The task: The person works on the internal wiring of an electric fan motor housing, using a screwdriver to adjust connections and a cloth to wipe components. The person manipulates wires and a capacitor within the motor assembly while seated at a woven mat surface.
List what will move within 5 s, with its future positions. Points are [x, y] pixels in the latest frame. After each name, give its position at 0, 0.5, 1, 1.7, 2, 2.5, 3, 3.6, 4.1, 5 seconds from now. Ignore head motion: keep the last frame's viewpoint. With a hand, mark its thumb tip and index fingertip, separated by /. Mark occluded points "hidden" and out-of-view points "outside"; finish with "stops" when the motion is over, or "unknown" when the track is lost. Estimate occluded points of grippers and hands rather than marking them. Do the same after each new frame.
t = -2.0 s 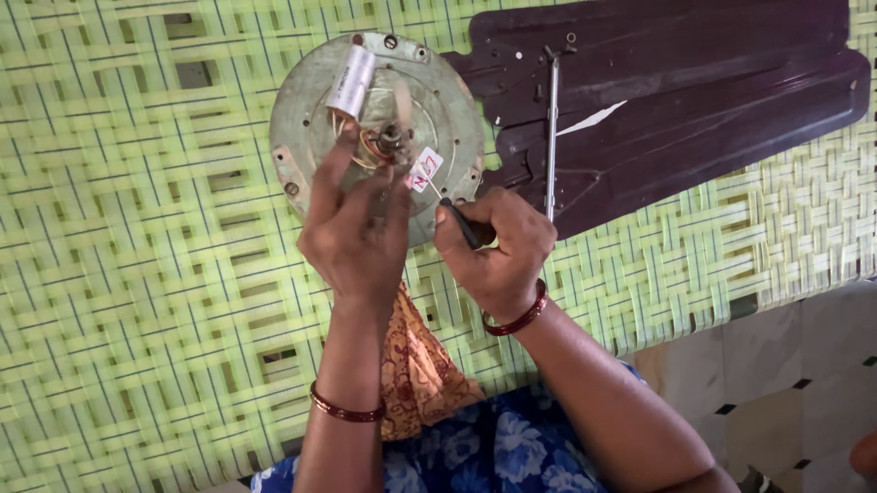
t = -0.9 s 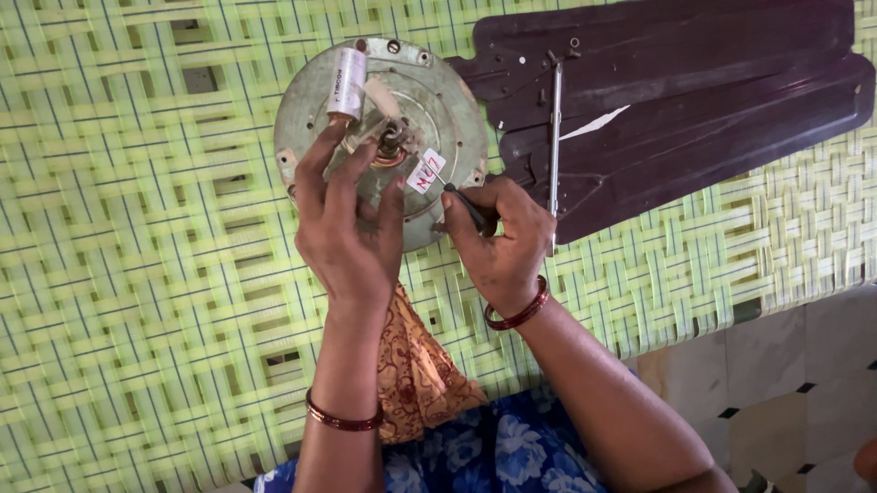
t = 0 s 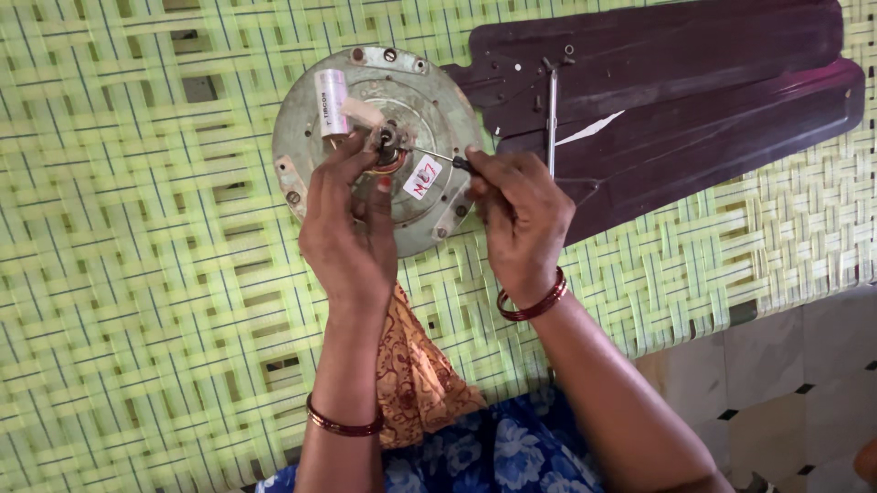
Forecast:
small black-handled screwdriver: [462, 163] [464, 159] [466, 168] [470, 188] [479, 185] [456, 216] [449, 204] [452, 199] [466, 191] [455, 209]
white cylindrical capacitor with wires: [330, 104] [333, 102] [331, 102] [321, 115] [317, 164] [309, 174] [312, 171] [313, 172] [313, 173] [287, 146]
left hand: [376, 176]/[370, 151] [377, 175]/[371, 147] [381, 175]/[373, 147] [385, 190]/[352, 147] [402, 191]/[358, 143] [395, 189]/[358, 146] [392, 192]/[357, 147] [392, 191]/[359, 148] [391, 184]/[362, 142] [406, 197]/[381, 144]
right hand: [491, 170]/[471, 155] [486, 160]/[486, 165] [488, 173]/[485, 169] [477, 202]/[490, 198] [487, 197]/[495, 195] [462, 224]/[470, 226] [456, 219]/[470, 224] [456, 216]/[470, 198] [470, 194]/[474, 196] [463, 217]/[464, 212]

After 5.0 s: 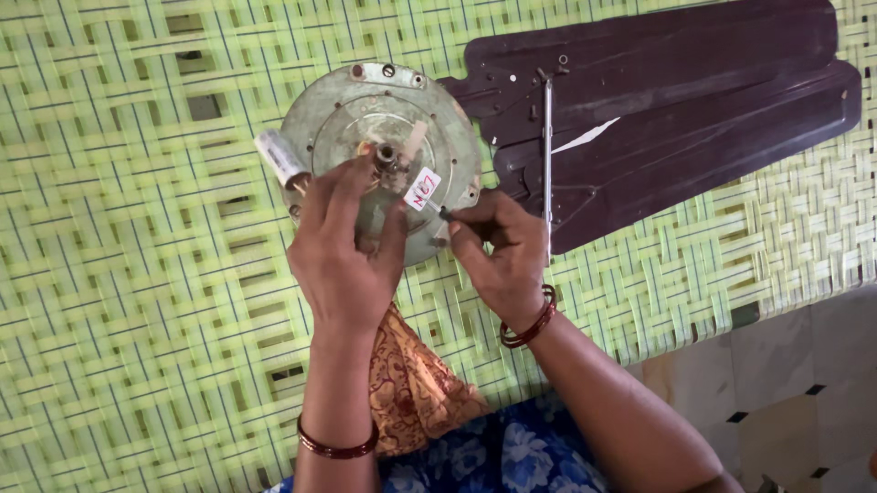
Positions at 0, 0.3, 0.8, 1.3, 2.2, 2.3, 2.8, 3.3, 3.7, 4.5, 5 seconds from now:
small black-handled screwdriver: [447, 215] [449, 205] [449, 198] [438, 197] [434, 197] stops
white cylindrical capacitor with wires: [279, 159] [281, 153] [280, 151] [281, 144] stops
left hand: [397, 205]/[370, 155] [398, 196]/[370, 155] [397, 188]/[370, 153] [399, 191]/[371, 152] [391, 186]/[371, 150] [392, 186]/[372, 148] [396, 188]/[377, 156] [400, 186]/[378, 152] [402, 186]/[381, 155] [399, 185]/[379, 152] [396, 190]/[377, 155]
right hand: [455, 222]/[456, 218] [460, 216]/[460, 208] [456, 203]/[453, 203] [448, 193]/[419, 223] [437, 196]/[441, 196] [442, 197]/[433, 213] [432, 199]/[438, 205] [442, 193]/[427, 224] [439, 192]/[422, 203] [438, 199]/[428, 225] [431, 203]/[434, 211]

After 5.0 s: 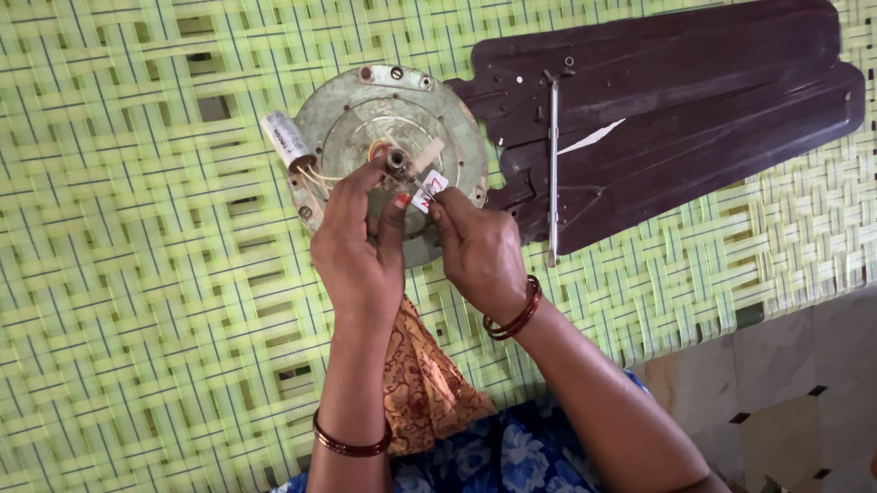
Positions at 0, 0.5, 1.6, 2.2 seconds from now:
small black-handled screwdriver: [433, 200] [486, 179] [448, 206] [400, 247]
white cylindrical capacitor with wires: [286, 141] [287, 141] [336, 68] [491, 145]
left hand: [399, 192]/[380, 158] [399, 193]/[379, 149] [369, 189]/[356, 173] [375, 190]/[356, 178]
right hand: [434, 205]/[436, 213] [498, 161]/[486, 166] [443, 215]/[440, 194] [405, 262]/[394, 226]

